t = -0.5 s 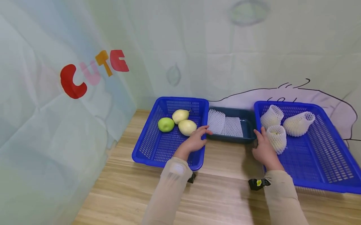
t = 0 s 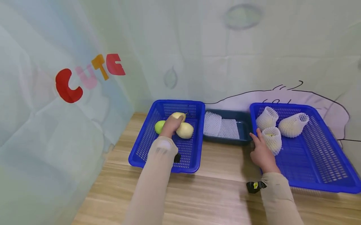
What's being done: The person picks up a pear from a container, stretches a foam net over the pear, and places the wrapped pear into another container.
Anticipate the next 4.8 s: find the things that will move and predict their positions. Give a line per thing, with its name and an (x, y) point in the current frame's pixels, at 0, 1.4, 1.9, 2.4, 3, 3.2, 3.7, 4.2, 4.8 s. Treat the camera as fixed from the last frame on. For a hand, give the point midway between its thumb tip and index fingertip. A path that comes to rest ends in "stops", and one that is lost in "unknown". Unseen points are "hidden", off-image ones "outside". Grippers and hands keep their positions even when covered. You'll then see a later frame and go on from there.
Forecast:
yellow pear: (185, 130) (183, 130) (189, 120) (200, 118) (219, 123) (224, 128) (228, 141) (228, 153) (227, 154)
left hand: (173, 122) (175, 124) (183, 116) (193, 114) (213, 121) (219, 125) (222, 140) (222, 150) (221, 142)

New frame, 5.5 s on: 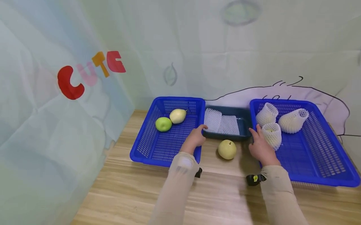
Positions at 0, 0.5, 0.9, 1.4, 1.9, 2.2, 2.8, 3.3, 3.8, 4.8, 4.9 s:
yellow pear: (227, 149) (227, 149) (227, 149) (227, 149) (227, 149) (227, 149) (227, 149) (227, 149) (227, 149) (217, 148) (217, 147)
white foam net: (213, 119) (213, 119) (213, 119) (209, 117) (221, 113) (216, 122) (225, 125) (206, 123) (198, 124) stops
left hand: (198, 133) (198, 133) (200, 133) (199, 133) (200, 130) (208, 116) (208, 119) (196, 115) (190, 115) (198, 118) (201, 120)
right hand: (243, 134) (214, 109) (205, 118) (209, 119) (224, 111) (220, 119) (228, 122) (221, 142) (221, 148) (213, 145) (213, 143)

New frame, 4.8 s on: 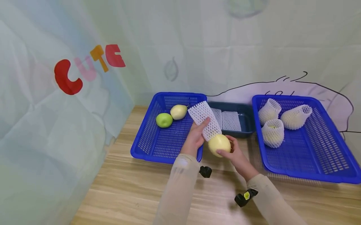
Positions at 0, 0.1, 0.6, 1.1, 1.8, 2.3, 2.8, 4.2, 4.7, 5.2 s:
yellow pear: (219, 145) (219, 144) (220, 137) (221, 130) (220, 125) (219, 121) (221, 122) (225, 117) (259, 108) (311, 116)
white foam net: (205, 121) (206, 119) (212, 119) (217, 120) (217, 119) (219, 117) (222, 118) (229, 114) (264, 106) (315, 113)
left hand: (200, 115) (203, 116) (209, 120) (216, 126) (212, 123) (211, 122) (212, 124) (207, 120) stops
right hand: (215, 142) (215, 140) (218, 136) (220, 125) (220, 121) (221, 120) (215, 119) (218, 115) (251, 105) (297, 111)

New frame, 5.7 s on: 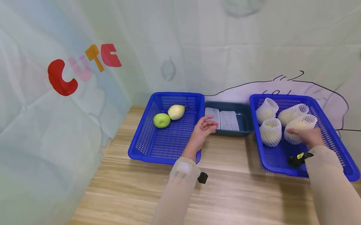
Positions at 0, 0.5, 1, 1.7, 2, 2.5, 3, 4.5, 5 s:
yellow pear: (176, 112) (176, 112) (176, 112) (176, 112) (176, 112) (181, 110) (182, 114) (219, 115) (229, 131)
left hand: (208, 121) (207, 121) (207, 121) (207, 122) (186, 98) (176, 109) (178, 115) (213, 113) (223, 129)

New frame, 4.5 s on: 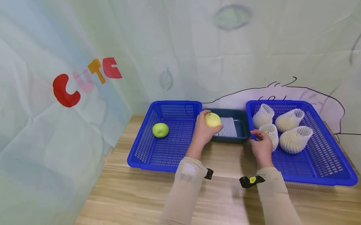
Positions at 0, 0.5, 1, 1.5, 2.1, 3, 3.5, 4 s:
yellow pear: (213, 121) (223, 136) (225, 144) (225, 149) (224, 151) stops
left hand: (209, 119) (219, 134) (220, 142) (221, 147) (220, 149) (216, 137) (196, 139) (195, 139)
right hand: (244, 136) (244, 135) (244, 135) (244, 135) (244, 135) (245, 135) (244, 134) (221, 109)

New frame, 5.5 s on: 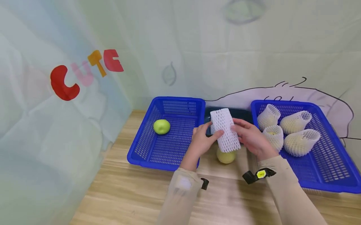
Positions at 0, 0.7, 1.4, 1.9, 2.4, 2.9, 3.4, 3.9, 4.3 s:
yellow pear: (226, 155) (226, 155) (226, 155) (226, 152) (226, 152) (223, 150) (219, 143) (219, 140) (219, 132)
white foam net: (225, 130) (221, 132) (202, 129) (199, 129) (199, 129) (200, 128) (204, 127) (212, 127) (215, 126)
left hand: (208, 126) (211, 128) (197, 122) (193, 122) (193, 121) (194, 122) (198, 124) (206, 127) (209, 129)
right hand: (223, 122) (222, 126) (221, 137) (219, 150) (219, 152) (215, 149) (213, 142) (216, 130) (216, 125)

